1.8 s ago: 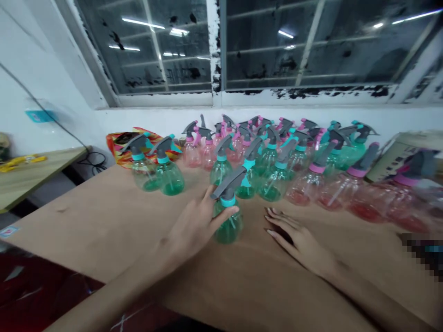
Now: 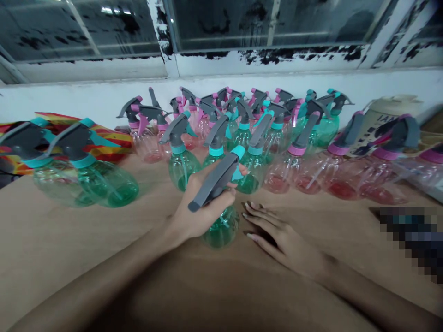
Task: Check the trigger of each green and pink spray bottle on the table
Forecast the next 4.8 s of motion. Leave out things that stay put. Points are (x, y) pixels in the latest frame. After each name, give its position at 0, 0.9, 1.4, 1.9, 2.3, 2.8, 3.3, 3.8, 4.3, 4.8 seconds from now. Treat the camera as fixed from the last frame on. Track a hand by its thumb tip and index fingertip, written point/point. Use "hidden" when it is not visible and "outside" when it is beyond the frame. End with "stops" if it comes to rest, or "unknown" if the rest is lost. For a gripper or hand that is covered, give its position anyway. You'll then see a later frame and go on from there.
left hand: (231, 189)/(246, 171) (238, 192)/(245, 169) (236, 193)/(246, 166) (230, 196)/(249, 177) (232, 192)/(241, 182) (233, 192)/(242, 180) (234, 192)/(244, 178) (235, 191)/(244, 178) (236, 190)/(243, 175) (235, 189)/(239, 184)

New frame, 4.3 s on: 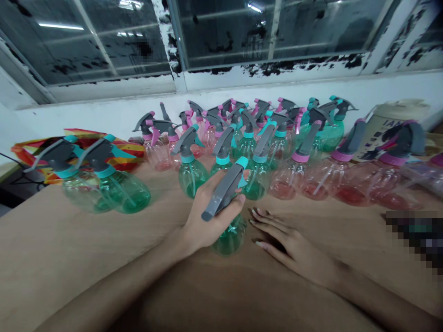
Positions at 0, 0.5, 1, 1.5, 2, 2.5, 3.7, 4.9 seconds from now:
green spray bottle: (227, 213) (228, 214) (228, 214) (229, 214) (233, 222) (230, 225) (156, 180) (154, 178)
green spray bottle: (192, 171) (192, 171) (192, 171) (192, 171) (192, 171) (192, 171) (192, 171) (193, 187)
left hand: (242, 196)/(249, 182) (242, 196)/(245, 191) (242, 194)/(242, 192) (245, 195)/(249, 184) (254, 203)/(255, 182) (239, 216)/(228, 195) (155, 167)/(150, 168) (195, 175)/(181, 165)

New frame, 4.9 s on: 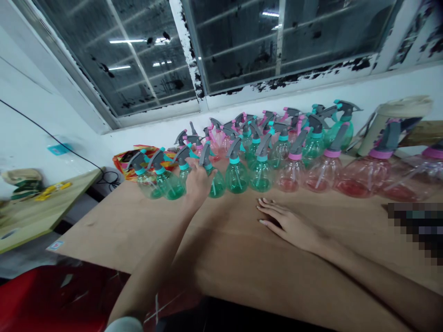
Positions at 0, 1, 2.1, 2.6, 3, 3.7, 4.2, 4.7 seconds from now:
green spray bottle: (213, 178) (227, 210) (237, 195) stops
left hand: (215, 171)/(205, 164) (242, 200)/(236, 179) (248, 186)/(257, 176) (248, 183)/(247, 189) (246, 183)/(249, 171) (249, 184)/(252, 181) (247, 180)/(249, 181) (248, 186)/(250, 175)

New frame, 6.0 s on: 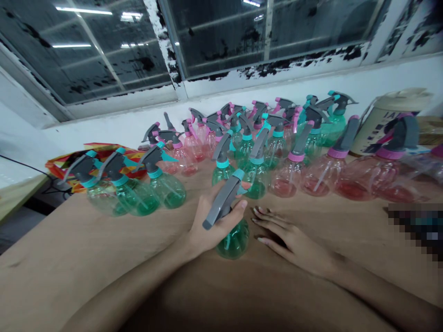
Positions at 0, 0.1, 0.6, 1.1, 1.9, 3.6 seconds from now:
left hand: (246, 203)/(247, 189) (244, 203)/(245, 188) (245, 203)/(246, 191) (243, 200)/(246, 196) (241, 202)/(244, 187) (251, 223)/(242, 192)

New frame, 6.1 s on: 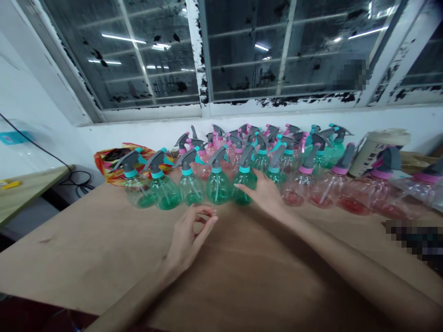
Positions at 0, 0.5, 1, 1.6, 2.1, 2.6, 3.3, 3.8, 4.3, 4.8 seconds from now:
green spray bottle: (244, 182) (244, 184) (251, 213) (267, 228) (264, 217) (263, 216) (263, 219) (264, 217) (264, 215) (262, 211)
left hand: (213, 219)/(211, 214) (229, 223)/(228, 221) (258, 215)/(243, 187) (279, 210)/(282, 196) (276, 200)/(285, 185) (276, 202)/(283, 198) (274, 203)/(283, 191) (277, 202)/(284, 192) (277, 201)/(281, 195) (273, 195)/(276, 194)
right hand: (238, 183)/(252, 168) (238, 187)/(251, 174) (250, 220)/(262, 205) (302, 242)/(294, 215) (289, 226)/(281, 211) stops

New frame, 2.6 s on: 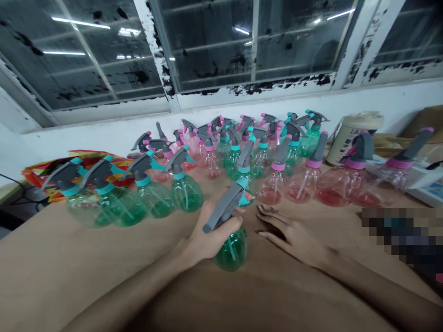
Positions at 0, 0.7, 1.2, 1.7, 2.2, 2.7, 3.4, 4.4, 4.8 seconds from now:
left hand: (239, 217)/(249, 210) (238, 217)/(249, 200) (241, 216)/(250, 202) (240, 216)/(245, 208) (236, 209)/(239, 208) (235, 211)/(241, 206) (232, 211)/(237, 202) (233, 211)/(243, 194) (235, 211)/(244, 199)

